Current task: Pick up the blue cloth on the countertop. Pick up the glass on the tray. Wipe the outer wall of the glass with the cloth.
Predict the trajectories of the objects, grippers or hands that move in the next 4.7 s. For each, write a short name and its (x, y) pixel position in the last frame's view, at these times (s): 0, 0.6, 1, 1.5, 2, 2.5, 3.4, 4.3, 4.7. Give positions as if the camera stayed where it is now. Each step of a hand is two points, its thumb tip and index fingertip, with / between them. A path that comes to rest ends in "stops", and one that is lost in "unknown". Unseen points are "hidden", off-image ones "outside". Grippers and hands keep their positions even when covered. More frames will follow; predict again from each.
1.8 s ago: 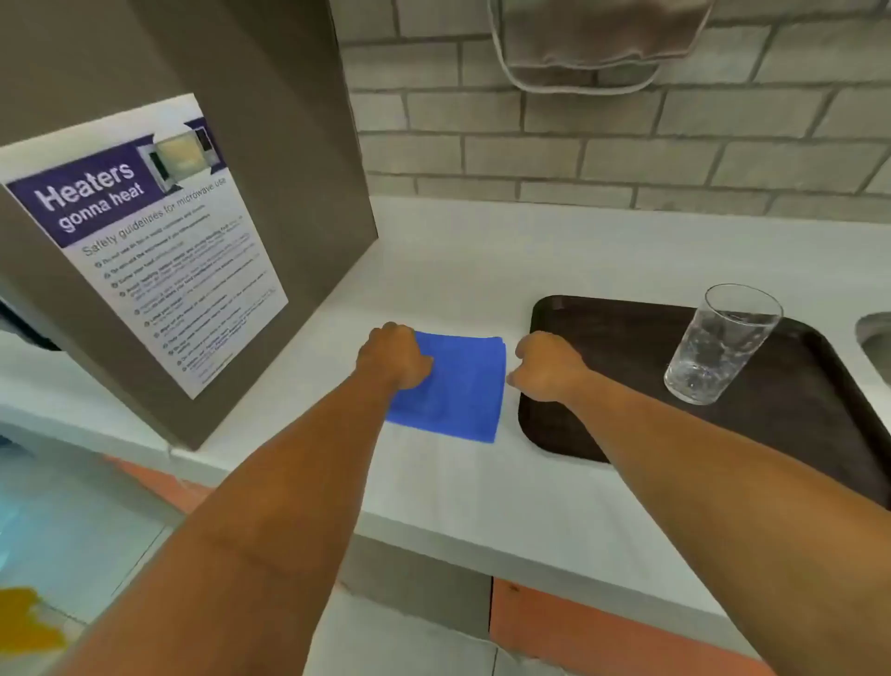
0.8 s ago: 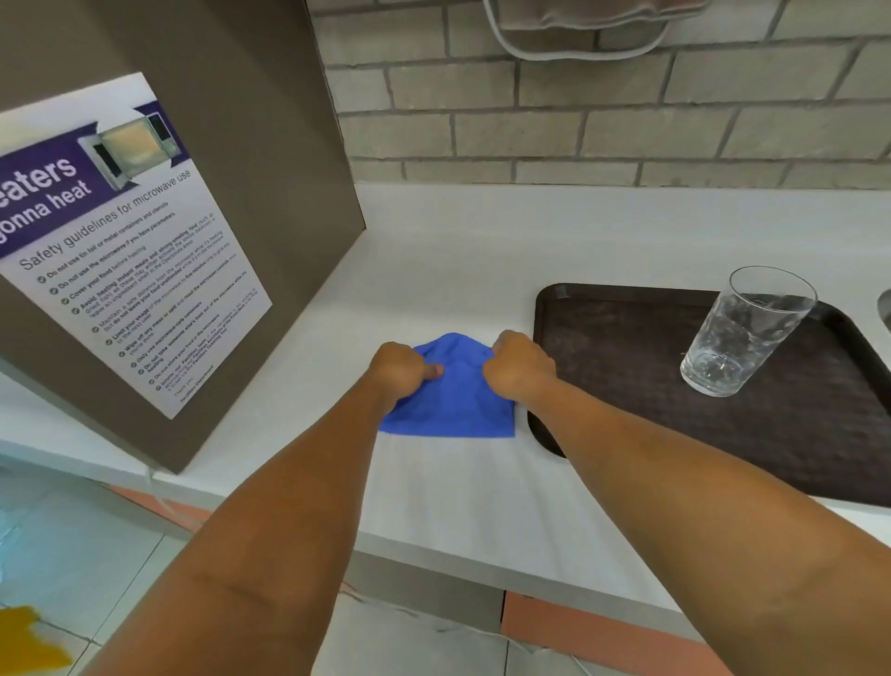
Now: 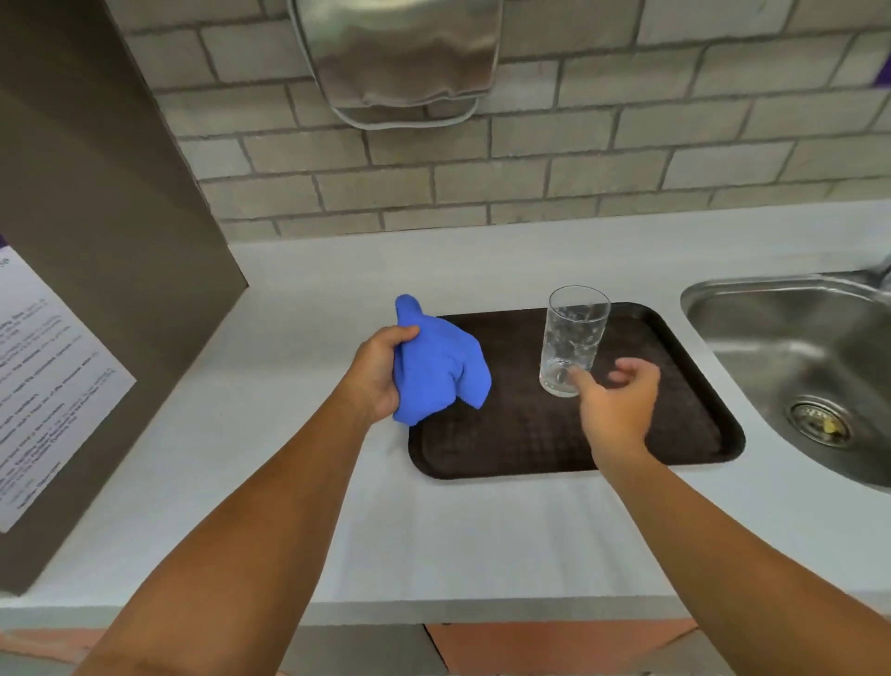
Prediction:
blue cloth: (437, 362) (458, 357) (463, 360) (439, 281) (417, 224) (455, 216) (480, 233) (506, 218) (475, 285)
clear drinking glass: (572, 342) (573, 340) (576, 342) (529, 272) (480, 243) (501, 232) (526, 238) (543, 248) (531, 252)
left hand: (417, 333)/(431, 338) (443, 320)/(449, 323) (448, 321)/(456, 328) (420, 243)/(435, 238) (413, 159)/(431, 158) (444, 142)/(476, 166) (470, 145)/(485, 193) (525, 178)/(516, 173) (459, 210)/(493, 243)
right hand: (569, 370)/(611, 361) (551, 351)/(575, 322) (561, 336)/(572, 321) (539, 226)/(508, 261) (497, 183)/(456, 223) (519, 160)/(473, 207) (569, 168)/(488, 213) (560, 174)/(493, 223) (561, 175)/(490, 234)

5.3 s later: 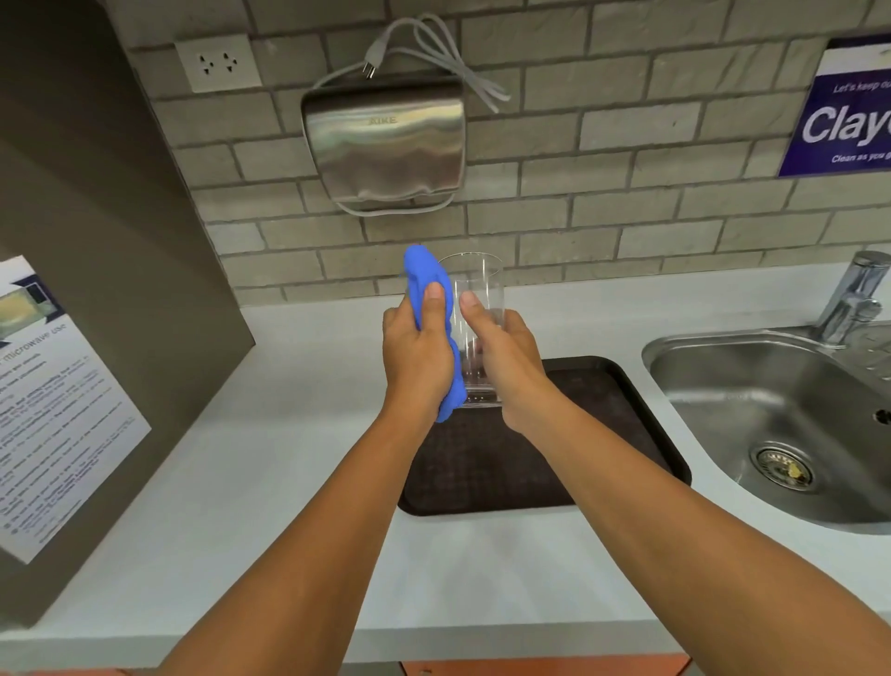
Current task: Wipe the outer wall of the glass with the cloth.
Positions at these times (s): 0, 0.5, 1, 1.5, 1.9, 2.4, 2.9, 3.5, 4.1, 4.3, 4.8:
blue cloth: (441, 332) (443, 333) (441, 336) (444, 331) (442, 354) (436, 344) (439, 339) (438, 313) (434, 348) (439, 350) (443, 323)
left hand: (431, 285)/(443, 300) (437, 279)/(450, 301) (423, 275)/(447, 296) (439, 287)/(448, 314) (426, 294)/(455, 315) (419, 282)/(445, 307) (418, 285)/(439, 310) (439, 277)/(450, 291) (417, 288)/(442, 310) (419, 292)/(442, 302) (454, 291)/(463, 309)
right hand: (465, 292)/(468, 318) (475, 290)/(463, 323) (483, 282)/(455, 310) (468, 295)/(461, 318) (480, 296)/(453, 325) (485, 288)/(442, 325) (468, 296)/(453, 326) (468, 292)/(456, 314) (489, 291)/(444, 317) (482, 297)/(452, 326) (458, 313)/(459, 326)

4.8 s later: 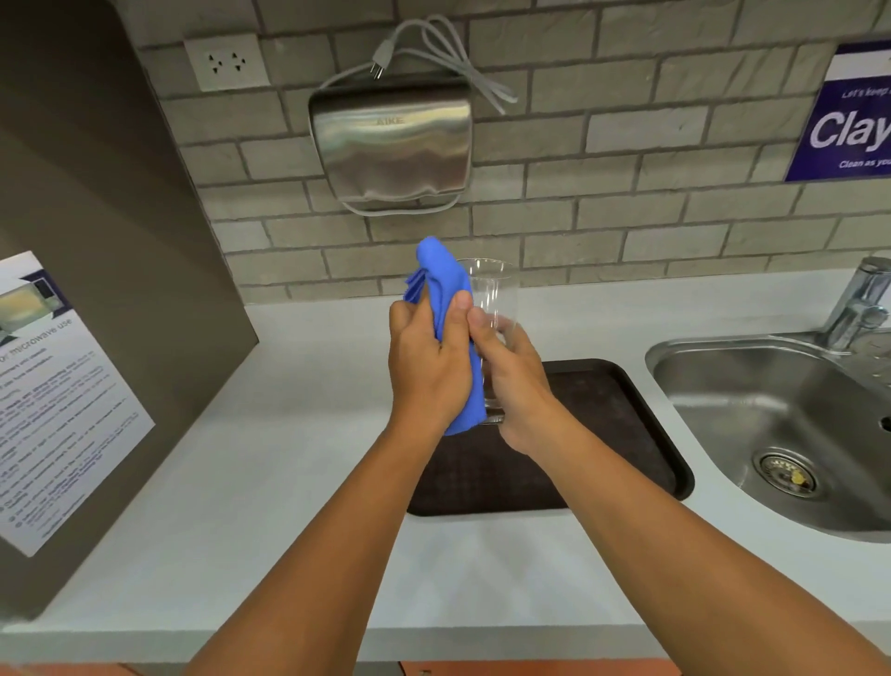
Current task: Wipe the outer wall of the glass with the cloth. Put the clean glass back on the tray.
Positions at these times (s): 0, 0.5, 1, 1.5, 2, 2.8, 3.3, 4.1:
blue cloth: (448, 323) (447, 317) (442, 341) (456, 320) (452, 335) (417, 400) (398, 432) (390, 436)
clear drinking glass: (486, 339) (483, 346) (476, 337) (493, 340) (486, 341) (527, 344) (540, 398) (530, 398)
left hand: (460, 292)/(468, 310) (457, 285)/(459, 283) (423, 279)/(441, 291) (462, 286)/(466, 313) (449, 293)/(460, 316) (395, 356)/(418, 368) (369, 389)/(386, 404) (361, 392)/(383, 409)
right hand: (464, 314)/(463, 327) (476, 310)/(460, 336) (491, 301)/(459, 321) (487, 295)/(463, 332) (477, 300)/(455, 338) (510, 323)/(514, 336) (512, 412)/(540, 383) (502, 416)/(535, 382)

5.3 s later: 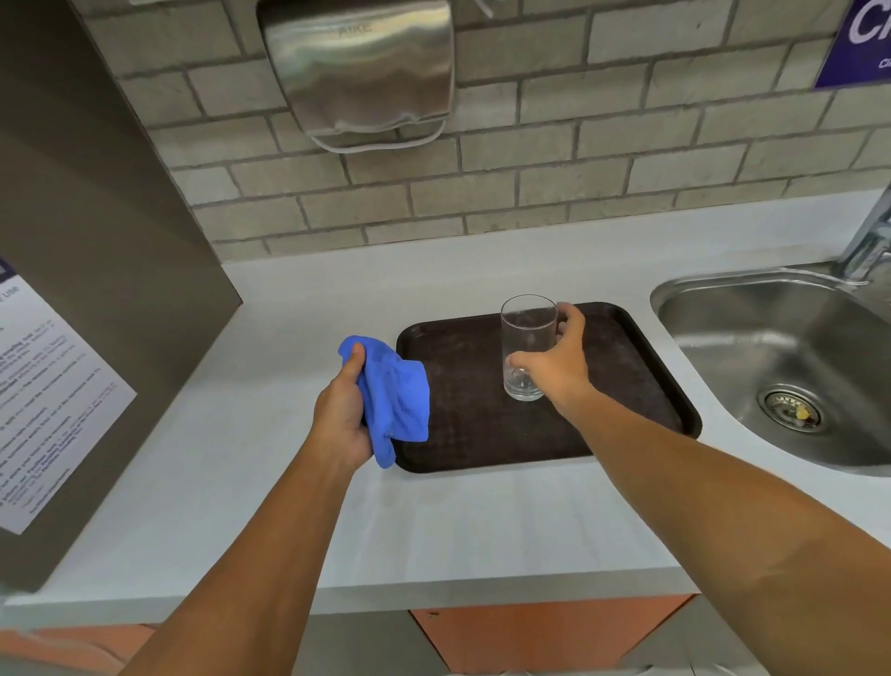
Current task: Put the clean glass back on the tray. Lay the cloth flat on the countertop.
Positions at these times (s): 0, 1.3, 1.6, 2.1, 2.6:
blue cloth: (391, 397) (313, 406) (304, 409) (320, 420) (326, 420)
left hand: (363, 350)/(382, 362) (276, 382)/(265, 362) (265, 393)/(251, 360) (280, 418)/(262, 389) (316, 431)/(293, 396)
right hand: (506, 364)/(551, 311) (350, 364)/(340, 370) (340, 379)/(338, 371) (347, 438)/(373, 368) (342, 468)/(358, 387)

